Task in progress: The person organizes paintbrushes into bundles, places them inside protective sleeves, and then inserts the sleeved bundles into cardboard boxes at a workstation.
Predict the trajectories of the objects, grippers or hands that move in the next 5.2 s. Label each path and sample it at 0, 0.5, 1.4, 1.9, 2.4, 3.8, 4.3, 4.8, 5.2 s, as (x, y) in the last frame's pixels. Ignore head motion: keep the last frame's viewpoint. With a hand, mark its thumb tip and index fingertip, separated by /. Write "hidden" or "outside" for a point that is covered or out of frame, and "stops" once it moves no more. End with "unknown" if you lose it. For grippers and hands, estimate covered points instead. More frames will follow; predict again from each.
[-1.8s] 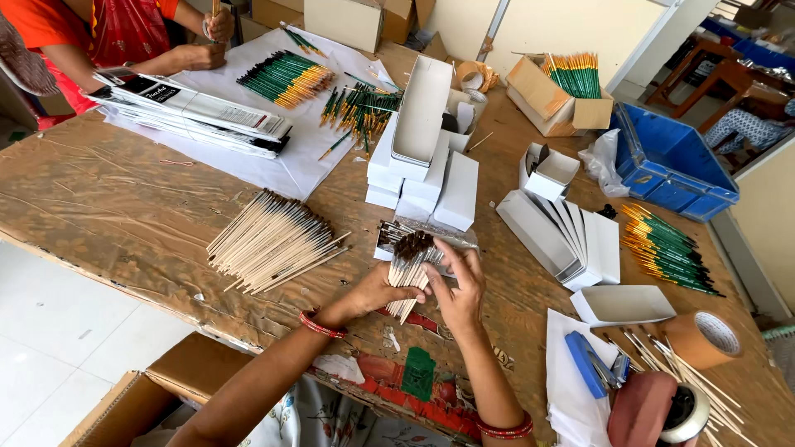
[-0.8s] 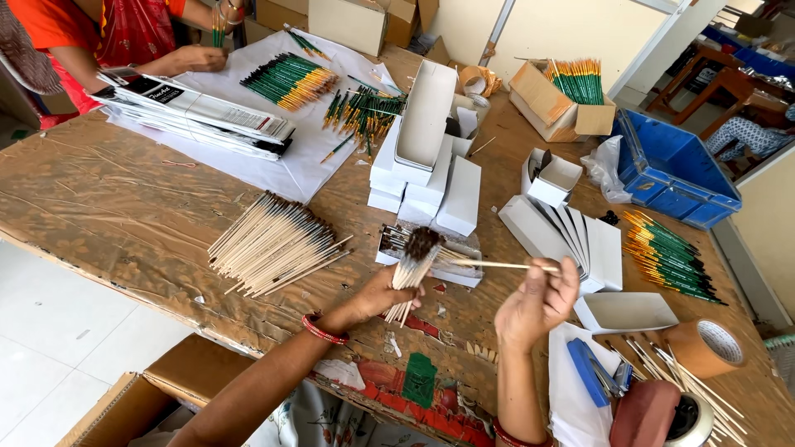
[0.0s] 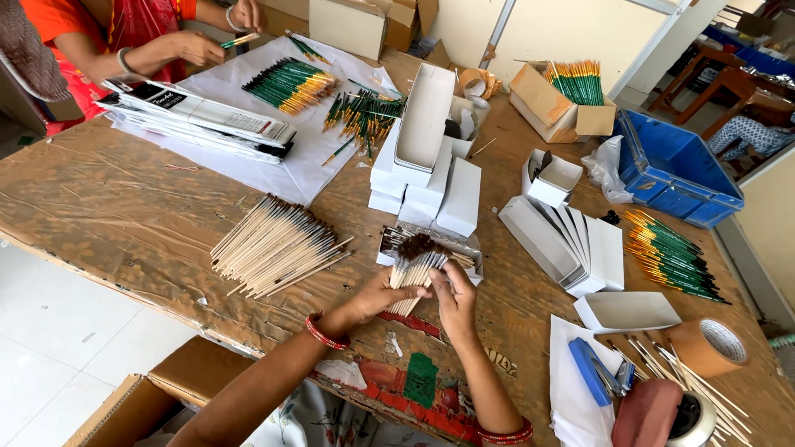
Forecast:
left hand: (421, 297)/(428, 287) (413, 285)/(415, 275) (416, 289)/(417, 279) (417, 291)/(418, 282) (416, 286)/(419, 280) (417, 289)/(418, 273) (417, 289)/(421, 281) stops

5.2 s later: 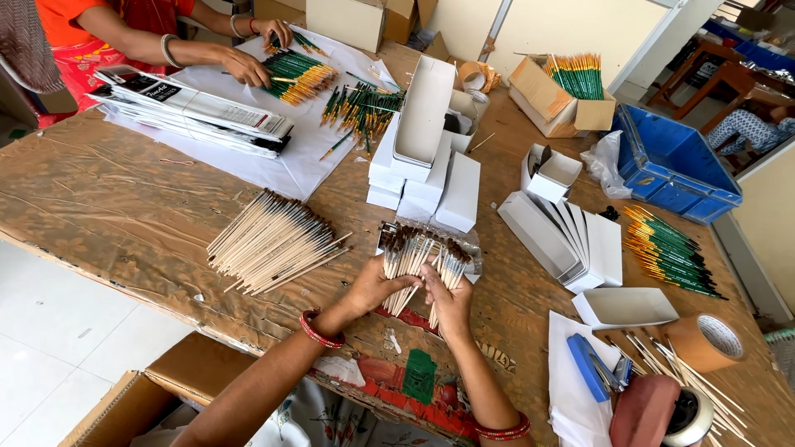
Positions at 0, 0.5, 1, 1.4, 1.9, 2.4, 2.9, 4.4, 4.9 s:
bundle of wooden paintbrushes: (420, 267) (424, 268) (396, 261) (422, 266) (420, 269) (436, 275) (466, 278) (429, 265) (431, 267)
single wooden paintbrush: hidden hidden (653, 292) (619, 312) stops
left hand: (416, 280)/(419, 272) (416, 286)/(417, 273) (409, 284)/(414, 272) (418, 279)/(419, 270) (417, 273)/(418, 267) (414, 280)/(416, 275) (369, 378)/(398, 371) (424, 274)/(424, 262) (423, 275)/(420, 256)
right hand: (427, 270)/(427, 259) (430, 267)/(431, 262) (652, 283)/(685, 271) (444, 263)/(445, 250) (433, 267)/(432, 264) (449, 265)/(450, 261) (444, 265)/(443, 259) (437, 267)/(438, 258) (432, 270)/(433, 262)

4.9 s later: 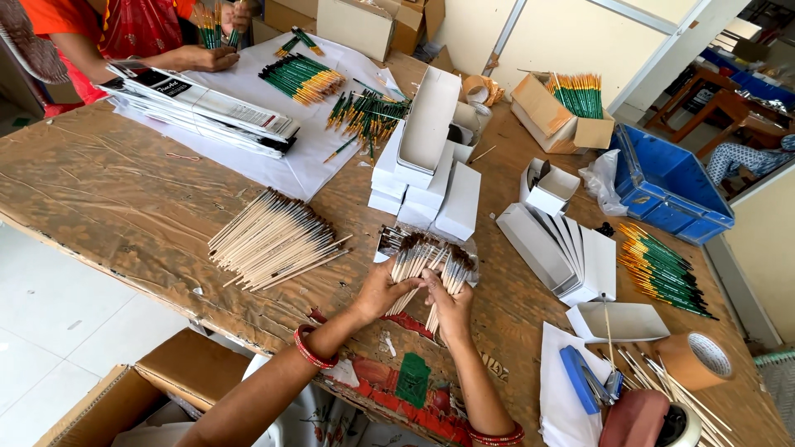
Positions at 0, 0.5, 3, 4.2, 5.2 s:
bundle of wooden paintbrushes: (429, 273) (437, 278) (501, 359) (367, 309) (419, 316)
white box tray with brushes: (426, 253) (426, 253) (426, 253) (434, 289) (438, 373)
bubble wrap sheet: hidden hidden (492, 267) (440, 280) (440, 372)
left hand: (420, 280)/(418, 261) (416, 278)/(421, 269) (454, 439)/(397, 288) (391, 334)/(386, 340) (408, 339)/(410, 311)
right hand: (429, 276)/(430, 269) (433, 273)/(437, 258) (442, 381)/(449, 373) (448, 317)/(445, 308) (566, 362)/(555, 347)

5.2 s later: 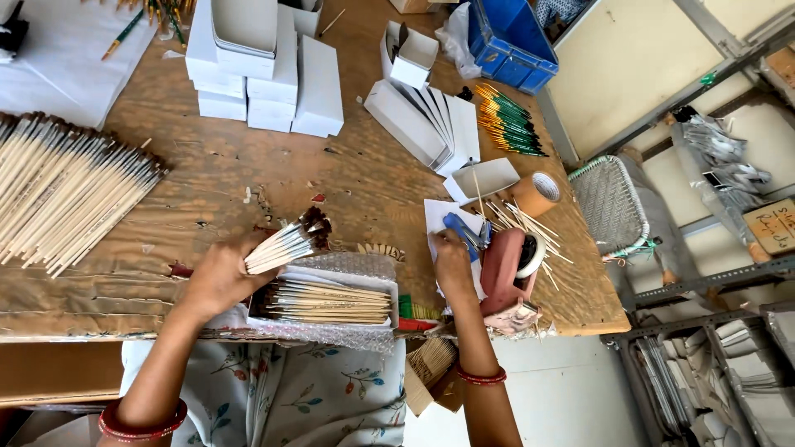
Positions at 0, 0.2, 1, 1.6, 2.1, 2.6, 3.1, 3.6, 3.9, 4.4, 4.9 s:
bundle of wooden paintbrushes: (286, 245) (282, 248) (281, 243) (269, 234) (303, 271) (335, 292) (324, 291) (321, 301) (320, 302) (318, 300) (279, 307)
white paper sheet: (447, 236) (436, 241) (439, 246) (300, 296) (321, 298) (341, 316) hidden hidden hidden hidden hidden
white paper sheet: hidden hidden hidden (449, 262) (449, 262) (449, 262) (449, 262) (447, 246) (440, 251) (447, 230) (321, 295)
left hand: (279, 273)/(274, 242) (275, 276)/(268, 251) (271, 271)/(262, 251) (266, 271)/(258, 251) (272, 303)/(269, 265) (317, 320)/(318, 272) (299, 311)/(311, 269) (294, 316)/(307, 271) (295, 317)/(305, 273) (290, 316)/(298, 272) (259, 290)/(266, 253)
right hand: (440, 245)/(430, 235) (438, 241)/(431, 235) (449, 237)/(448, 235) (307, 323)/(307, 314) (355, 316)/(358, 305) (374, 295)/(375, 279) (356, 335)/(347, 301) (421, 250)/(423, 234) (426, 249)/(426, 250) (433, 242)/(434, 236) (301, 325)/(295, 312)

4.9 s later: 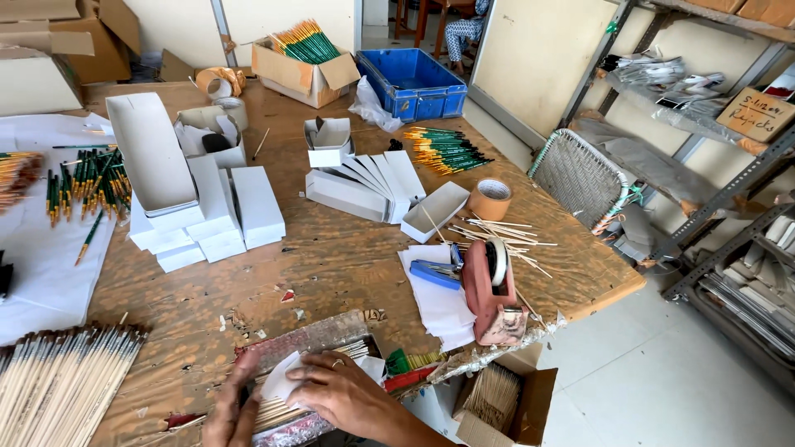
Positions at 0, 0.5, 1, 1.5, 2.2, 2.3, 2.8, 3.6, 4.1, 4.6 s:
bubble wrap sheet: (311, 379) (311, 379) (311, 379) (311, 379) (324, 367) (322, 364) (319, 375) (323, 376) (358, 361) (359, 352)
white paper sheet: (311, 374) (304, 376) (291, 388) (296, 378) (326, 363) (326, 361) (318, 375) (323, 379) hidden hidden
white box lid: (347, 196) (347, 196) (347, 196) (347, 196) (347, 196) (347, 196) (347, 196) (347, 196) (347, 196) (327, 202)
left hand: (262, 390)/(256, 355) (260, 381)/(256, 365) (245, 397)/(238, 365) (260, 397)/(258, 369) (306, 395)/(319, 353) (308, 398)/(322, 356) (305, 399)/(310, 374) (316, 393)/(323, 360) (340, 385)/(341, 355) (347, 378)/(351, 350)
right hand: (306, 409)/(294, 399) (340, 383)/(324, 361) (317, 377)/(306, 354) (327, 392)/(314, 362) (368, 372)/(340, 337) (355, 363)/(339, 322) (363, 377)/(354, 359) (338, 362)/(321, 337) (338, 171)/(324, 139) (325, 181)/(314, 174)

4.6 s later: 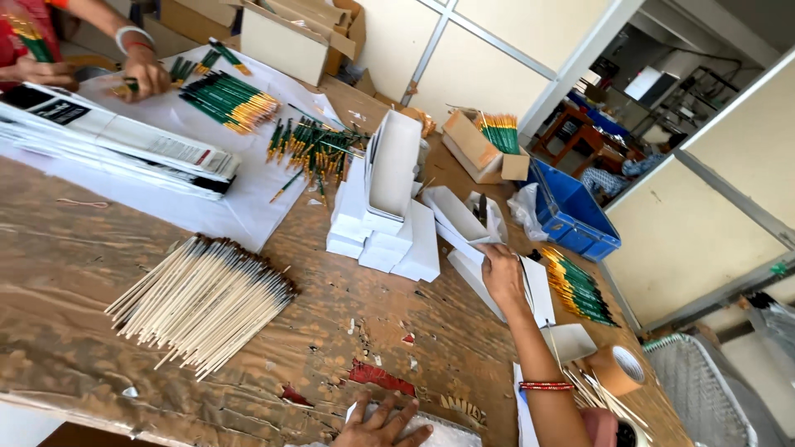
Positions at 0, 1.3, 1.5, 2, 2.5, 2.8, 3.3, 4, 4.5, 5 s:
white box tray with brushes: (416, 435) (406, 438) (404, 443) outside (415, 438) (413, 439) outside outside (445, 434) (445, 434)
bubble wrap sheet: (435, 433) hidden hidden hidden hidden hidden hidden outside (487, 429) (487, 429)
white box lid: (475, 276) (437, 429) (426, 422) (416, 431) (421, 421) (419, 422) (412, 437) (503, 424) outside outside
left hand: outside/(426, 425) outside/(416, 424) outside/(410, 427) outside/(340, 435) outside/(345, 442) outside/(347, 446) outside/(336, 414) outside/(354, 418) outside outside
right hand: (480, 256)/(474, 245) outside outside/(465, 429) outside/(394, 405) outside/(334, 379) outside/(334, 378) outside/(341, 399) outside/(517, 365) outside outside

